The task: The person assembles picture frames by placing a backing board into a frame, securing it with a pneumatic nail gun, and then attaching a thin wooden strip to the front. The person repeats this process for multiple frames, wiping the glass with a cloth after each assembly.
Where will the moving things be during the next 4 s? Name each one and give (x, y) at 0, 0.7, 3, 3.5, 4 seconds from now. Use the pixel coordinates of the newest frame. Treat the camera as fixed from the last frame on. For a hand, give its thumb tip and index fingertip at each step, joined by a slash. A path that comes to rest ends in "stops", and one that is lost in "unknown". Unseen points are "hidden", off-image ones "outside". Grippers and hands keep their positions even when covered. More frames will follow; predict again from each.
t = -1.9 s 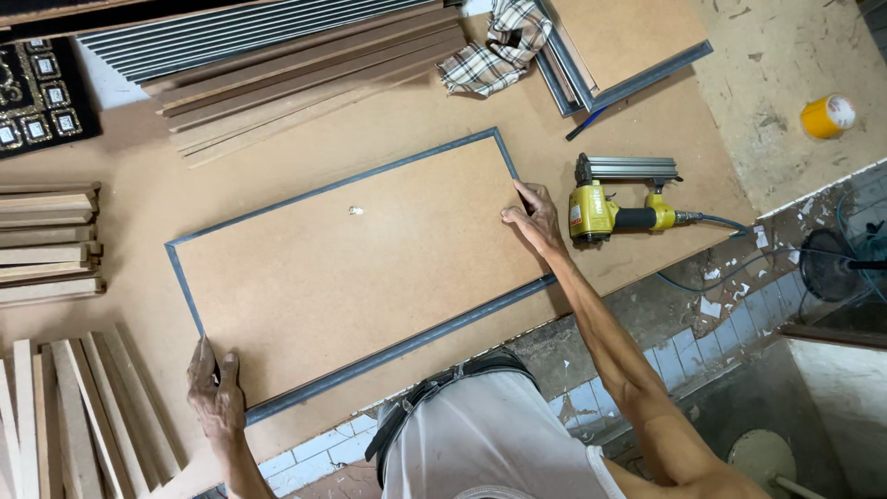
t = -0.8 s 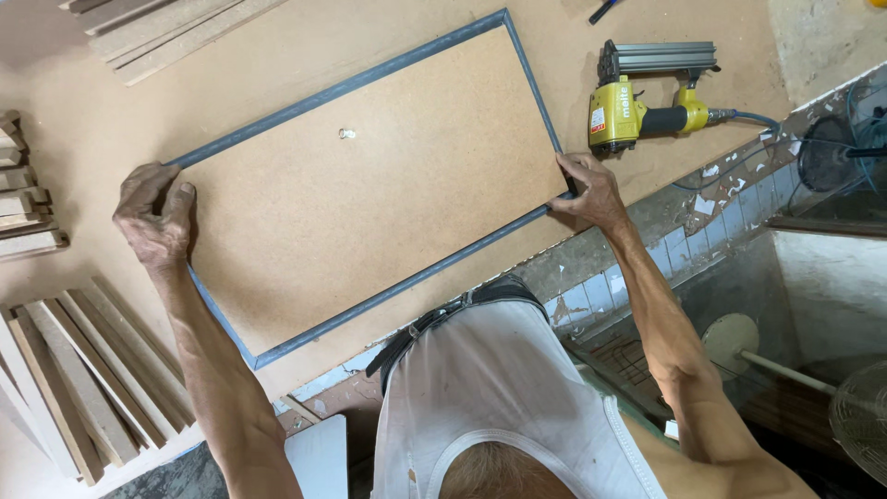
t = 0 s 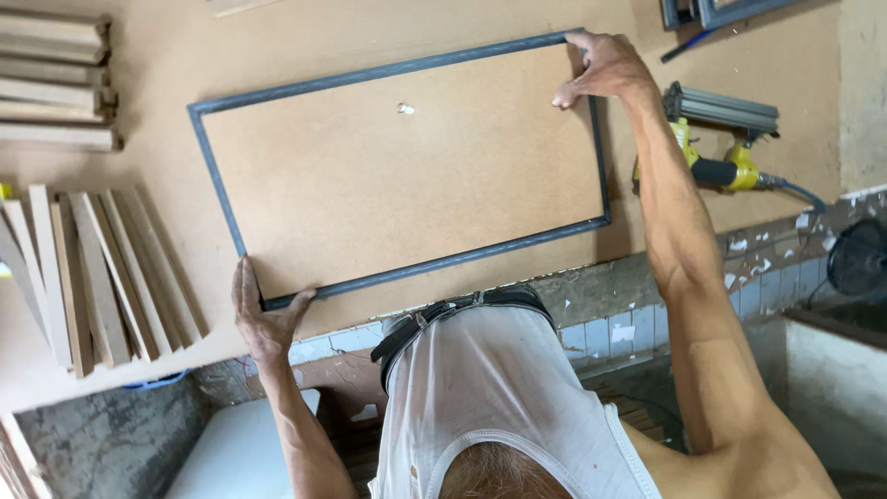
grey picture frame with backing board: (409, 166) (406, 168) (398, 186) (397, 194) (390, 192)
yellow pneumatic nail gun: (707, 152) (707, 152) (666, 212) (648, 144) (672, 127)
left hand: (316, 285)/(238, 262) (320, 294)/(246, 261) (581, 98)/(572, 65) (564, 100)/(580, 88) (563, 98)/(572, 65)
right hand: (558, 107)/(569, 38) (551, 96)/(567, 56) (689, 246)/(683, 204) (668, 182)/(667, 146) (677, 181)/(675, 165)

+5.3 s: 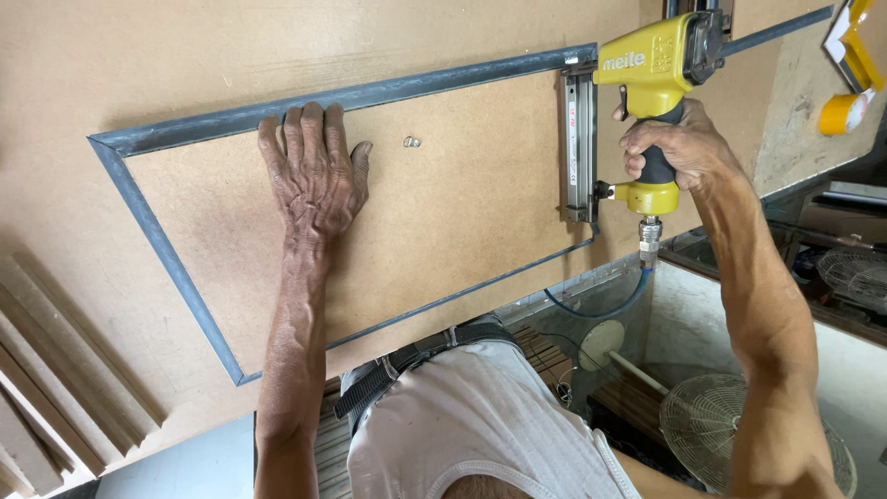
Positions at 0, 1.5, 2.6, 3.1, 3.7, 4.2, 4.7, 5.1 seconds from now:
grey picture frame with backing board: (381, 211) (356, 215) (321, 235) (317, 239) (306, 268) (282, 276) (314, 291) (327, 274)
yellow pneumatic nail gun: (644, 104) (410, 104) (370, 123) (304, 138) (353, 235) (334, 244) (413, 276) (426, 287)
left hand: (367, 145)/(329, 107) (303, 166)/(236, 106) (260, 199)/(157, 155) (250, 249)/(197, 222) (280, 322)/(242, 312) (275, 322)/(243, 312) (285, 335)/(262, 324) (283, 341)/(281, 321)
right hand: (627, 143)/(623, 113) (397, 191)/(374, 152) (354, 222)/(326, 185) (298, 246)/(266, 213) (361, 329)/(323, 296) (333, 348)/(307, 316) (414, 358)/(384, 331) (427, 363)/(401, 337)

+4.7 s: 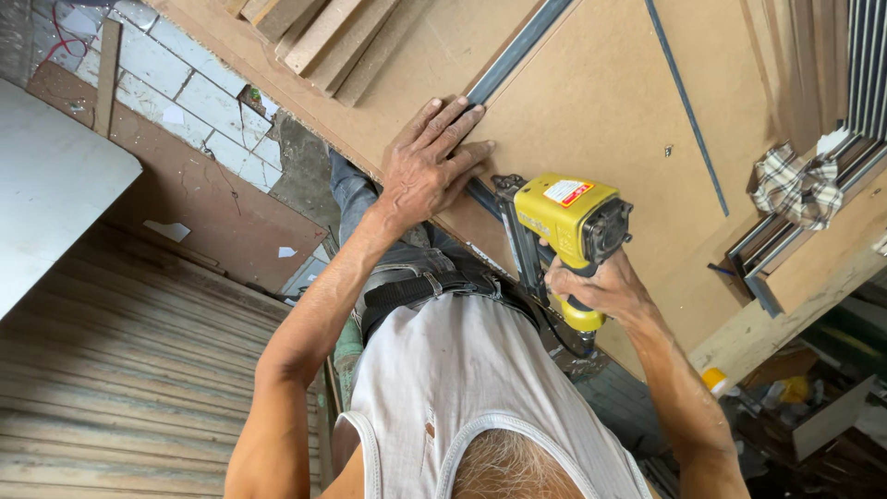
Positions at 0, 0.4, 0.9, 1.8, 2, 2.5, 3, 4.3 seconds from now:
grey picture frame with backing board: (610, 166) (604, 166) (599, 168) (556, 178) (546, 178) (543, 181) (558, 174) (752, 346)
yellow pneumatic nail gun: (565, 229) (557, 244) (596, 291) (620, 342) (625, 354) (631, 355) (659, 344) (694, 335)
left hand: (481, 170)/(491, 145) (466, 172)/(490, 158) (476, 185)/(501, 177) (529, 256)/(546, 239) (552, 277)/(576, 267) (560, 284)/(582, 277) (559, 258)/(594, 226) (804, 283)/(826, 255)
right hand: (552, 276)/(547, 240) (535, 290)/(532, 257) (556, 323)/(556, 294) (574, 369)/(581, 345) (581, 379)/(585, 354) (581, 375)/(587, 353) (632, 353)/(630, 333) (619, 380)/(617, 380)

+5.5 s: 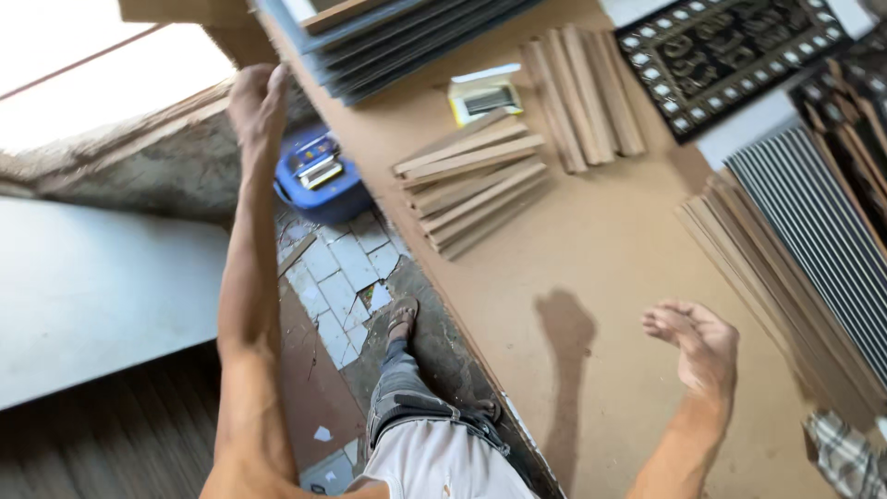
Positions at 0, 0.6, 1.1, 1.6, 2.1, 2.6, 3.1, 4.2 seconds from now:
grey picture frame with glass and white mat: (326, 11) outside (448, 104) (586, 381) (583, 376) (617, 391) stops
left hand: (283, 62)/(277, 67) outside (270, 115)/(276, 94) (457, 295)/(467, 283) (459, 262)/(465, 249) (493, 268)/(494, 249) (498, 246)/(492, 230) (473, 168)/(470, 166)
right hand: (664, 314)/(663, 307) outside (621, 150)/(599, 121) outside/(593, 474) outside outside (796, 496)/(806, 485) outside

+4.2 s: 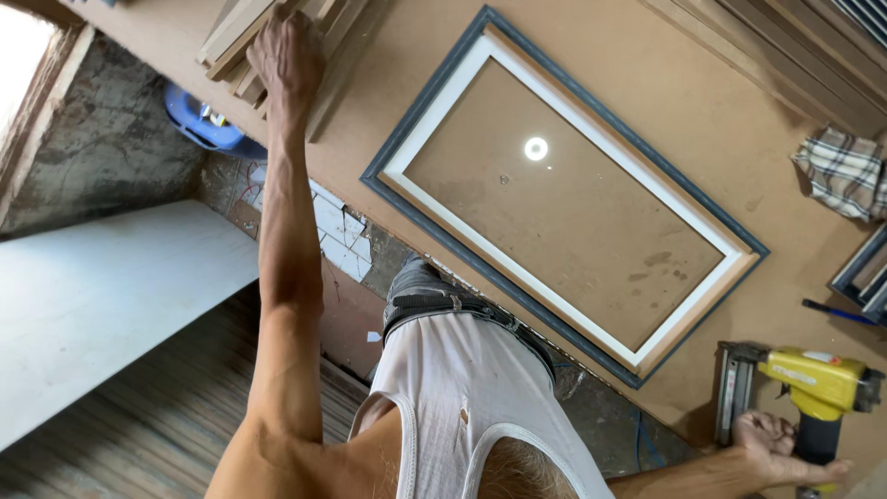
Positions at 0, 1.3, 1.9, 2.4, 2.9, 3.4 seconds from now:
yellow pneumatic nail gun: (804, 402) (684, 164) (562, 79) (562, 80) (535, 114) (495, 141)
grey picture frame with glass and white mat: (565, 197) (530, 193) (539, 184) (537, 187) (531, 193) (528, 194)
thin wooden strip: (270, 49) (441, 153) (469, 114) (474, 108) (460, 118) (449, 116)
left hand: (310, 12)/(305, 11) (457, 112)/(457, 83) (472, 113)/(462, 92) (474, 112)/(462, 97) (452, 135)/(447, 109) (431, 160)/(422, 140)
right hand: (867, 466)/(808, 431) (700, 195)/(713, 176) (577, 115)/(585, 102) (581, 114)/(588, 104) (564, 156)/(571, 149) (530, 179)/(536, 173)

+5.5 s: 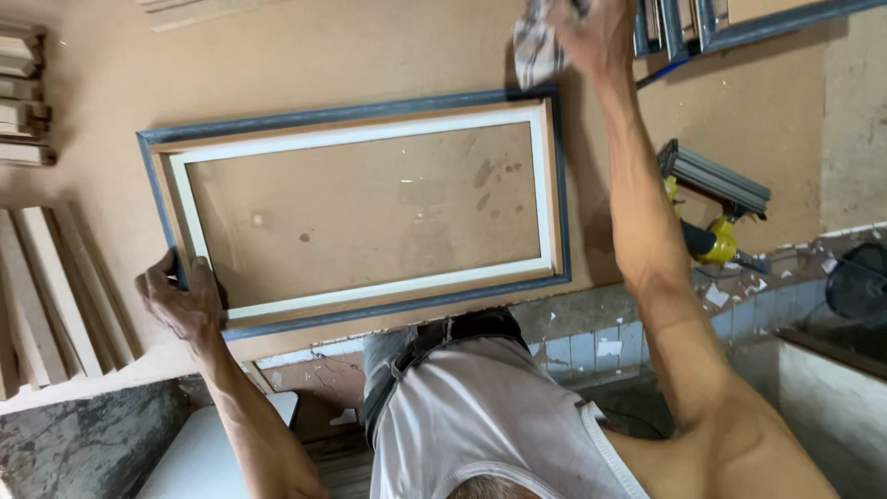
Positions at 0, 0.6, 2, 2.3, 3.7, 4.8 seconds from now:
plaid cloth: hidden (458, 194) (256, 278) (367, 264) (416, 257) outside
left hand: (195, 259)/(171, 254) (189, 202)/(154, 185) unknown

